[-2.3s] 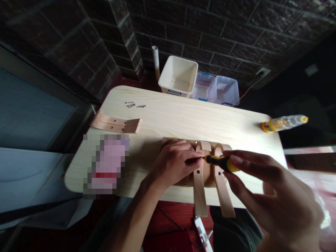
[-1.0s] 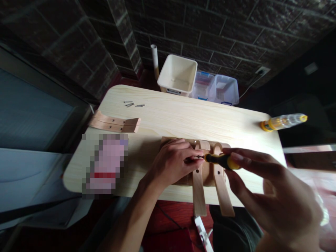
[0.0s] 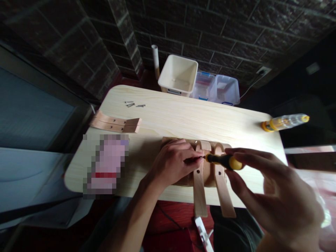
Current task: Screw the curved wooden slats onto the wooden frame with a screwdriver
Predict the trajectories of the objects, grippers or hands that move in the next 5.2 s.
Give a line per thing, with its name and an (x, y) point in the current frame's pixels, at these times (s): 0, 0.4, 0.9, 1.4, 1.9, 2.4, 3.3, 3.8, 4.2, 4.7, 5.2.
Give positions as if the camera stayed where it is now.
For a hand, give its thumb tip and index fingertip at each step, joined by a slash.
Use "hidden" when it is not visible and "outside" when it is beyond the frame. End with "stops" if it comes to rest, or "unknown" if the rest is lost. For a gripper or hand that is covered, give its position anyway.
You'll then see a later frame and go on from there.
right hand: (232, 172)/(231, 160) (233, 173)/(227, 163) (234, 173)/(226, 167) (234, 173)/(229, 162) (230, 171)/(227, 159) (230, 169)/(227, 158) (234, 172)/(224, 159) (232, 169)/(226, 153) (231, 166)/(226, 157) stops

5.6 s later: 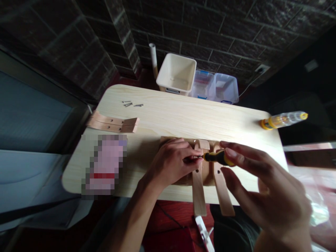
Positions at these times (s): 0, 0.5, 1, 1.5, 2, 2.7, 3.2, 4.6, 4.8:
right hand: (225, 168)/(222, 153) (226, 168)/(225, 151) (225, 171)/(224, 155) (224, 173)/(227, 159) (226, 172)/(224, 161) (223, 171)/(227, 158) (223, 168)/(226, 151) (225, 172)/(230, 158) (226, 174)/(232, 158)

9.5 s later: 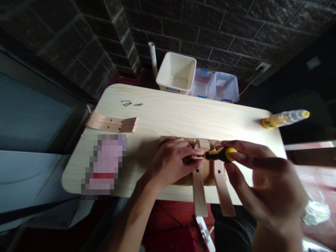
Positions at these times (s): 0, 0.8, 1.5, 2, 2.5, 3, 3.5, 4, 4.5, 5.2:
yellow and black screwdriver: (220, 155) (220, 152) (222, 151) (224, 156) (228, 158) (227, 159) stops
right hand: (226, 170)/(231, 157) (229, 167)/(228, 157) (229, 160)/(219, 146) (230, 168)/(221, 155) (234, 171)/(224, 157) (232, 174)/(225, 157) (231, 174)/(226, 156) (231, 175)/(228, 157) (233, 172)/(230, 156) (234, 171)/(228, 161)

